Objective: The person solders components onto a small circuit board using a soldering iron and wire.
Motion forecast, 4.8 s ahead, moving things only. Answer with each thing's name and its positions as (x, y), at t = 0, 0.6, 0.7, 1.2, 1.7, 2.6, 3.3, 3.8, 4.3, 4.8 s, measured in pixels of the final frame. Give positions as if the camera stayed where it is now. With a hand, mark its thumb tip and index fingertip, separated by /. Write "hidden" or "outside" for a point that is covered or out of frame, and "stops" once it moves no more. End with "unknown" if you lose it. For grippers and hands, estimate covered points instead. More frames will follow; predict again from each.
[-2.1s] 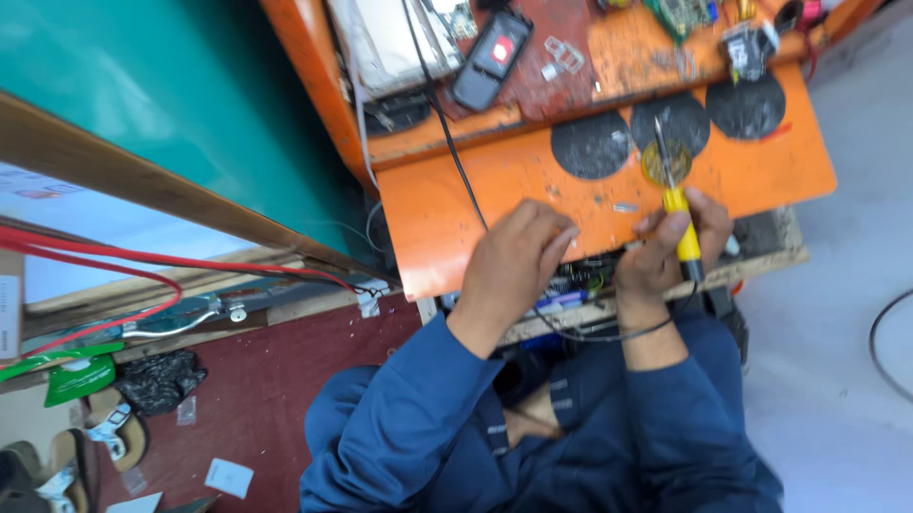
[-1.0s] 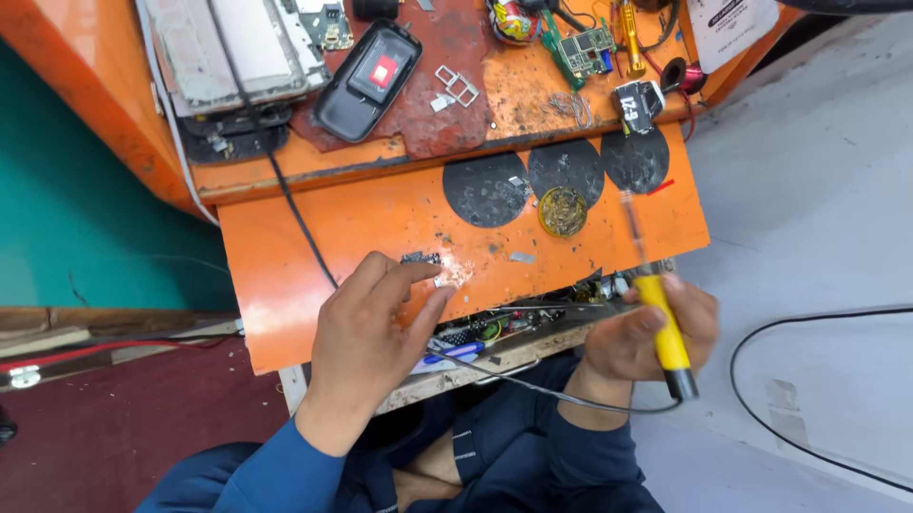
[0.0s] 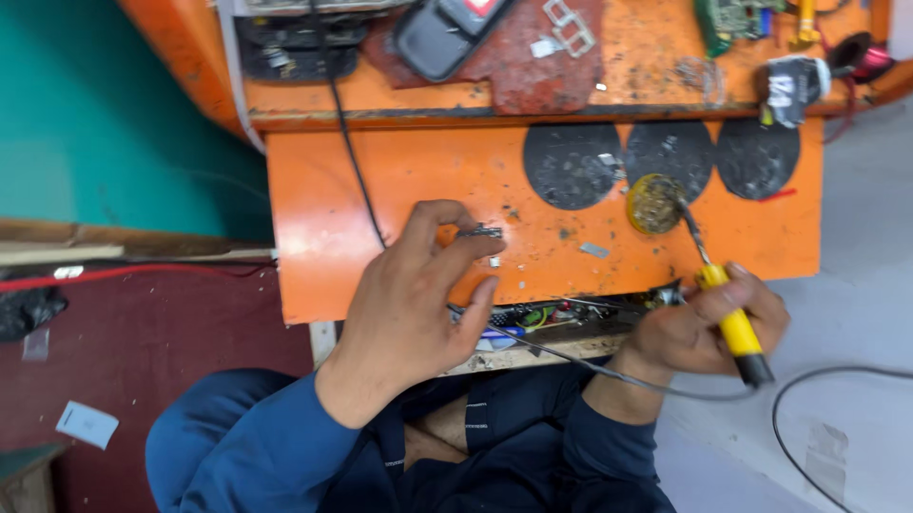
yellow-handled soldering iron: (718, 286) (636, 319) (621, 325) (593, 327) (586, 325) (584, 328) (599, 333) (699, 296) (696, 312) (583, 340)
right hand: (733, 282)/(732, 278) (646, 333)/(664, 300) (635, 335)/(650, 303) (590, 328)/(603, 305) (580, 326)/(593, 303) (580, 325)/(591, 306) (592, 334)/(600, 312) (715, 294)/(724, 294) (714, 317)/(723, 306) (569, 348)/(583, 315)

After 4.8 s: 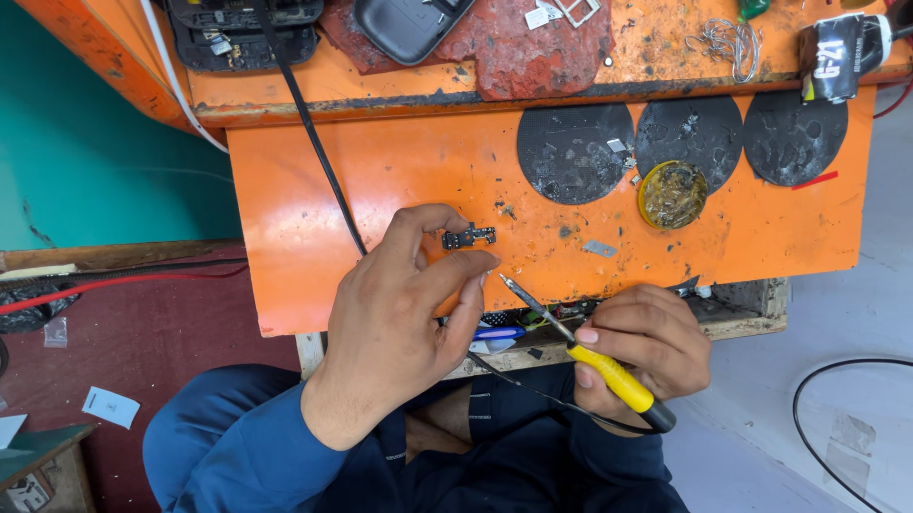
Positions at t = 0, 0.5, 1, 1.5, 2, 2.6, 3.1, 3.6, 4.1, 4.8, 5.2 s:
right hand: (573, 367)/(591, 326) (561, 360)/(577, 323) (565, 353)/(582, 321) (577, 353)/(591, 317) (579, 352)/(595, 315) (580, 353)/(596, 320) (572, 346)/(588, 316) (581, 353)/(593, 320) (580, 349)/(593, 320) (579, 347)/(591, 317) (587, 348)/(594, 318)

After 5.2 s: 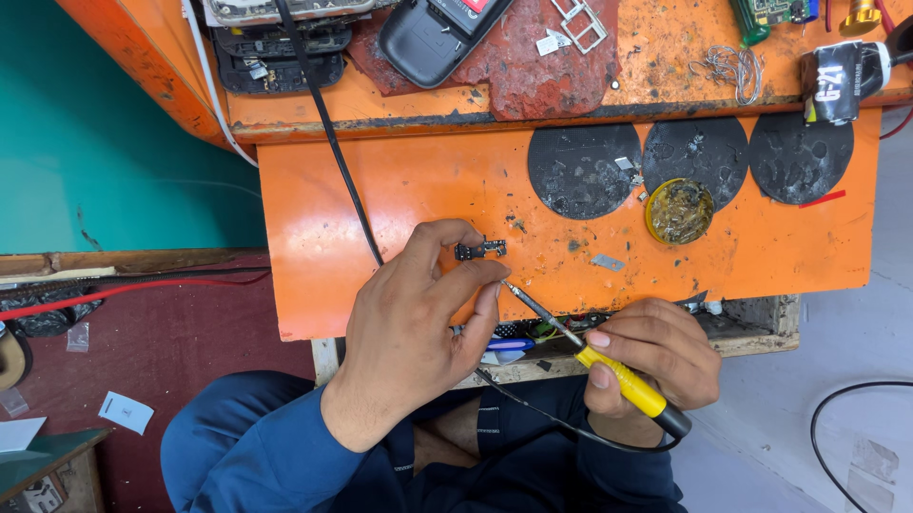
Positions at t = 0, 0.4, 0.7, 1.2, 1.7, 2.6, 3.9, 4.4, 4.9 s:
yellow-handled soldering iron: (596, 359) (606, 359) (711, 316) (723, 304) (728, 305) (679, 333) (613, 323) (605, 349) (596, 347)
right hand: (593, 358)/(601, 329) (599, 356)/(609, 328) (709, 331)/(731, 329) (737, 299)/(745, 309) (745, 297)/(750, 310) (687, 351)/(703, 332) (586, 325)/(637, 327) (588, 349)/(634, 338) (575, 351)/(621, 340)

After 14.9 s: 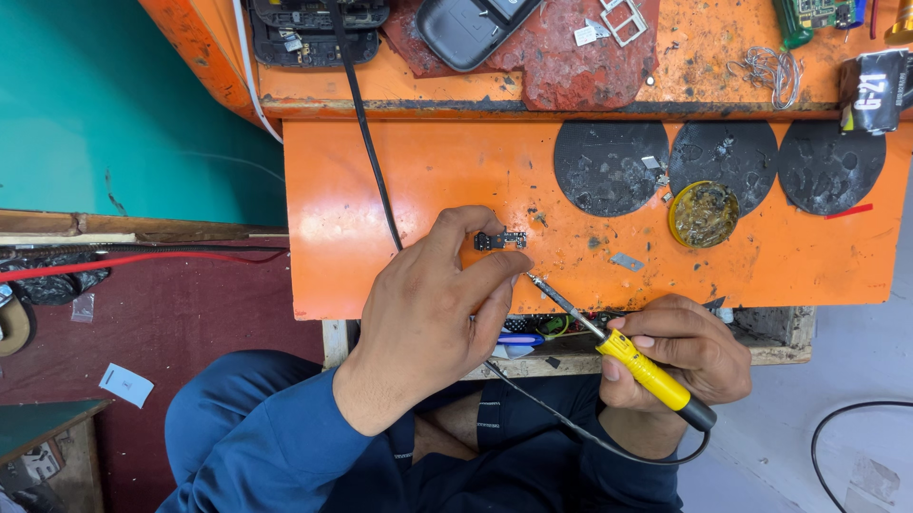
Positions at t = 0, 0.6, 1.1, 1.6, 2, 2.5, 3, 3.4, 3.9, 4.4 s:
yellow-handled soldering iron: (619, 349) (617, 351) (616, 350) (618, 351) (688, 395) (814, 460) (815, 473) (815, 482) (783, 331) (755, 318)
right hand: (600, 346)/(648, 340) (597, 352)/(645, 342) (596, 348)/(643, 341) (598, 352)/(646, 343) (672, 441)/(724, 385) outside/(770, 469) (688, 474)/(732, 479) (672, 471)/(739, 493) (788, 369)/(807, 325) (786, 322)/(762, 294)

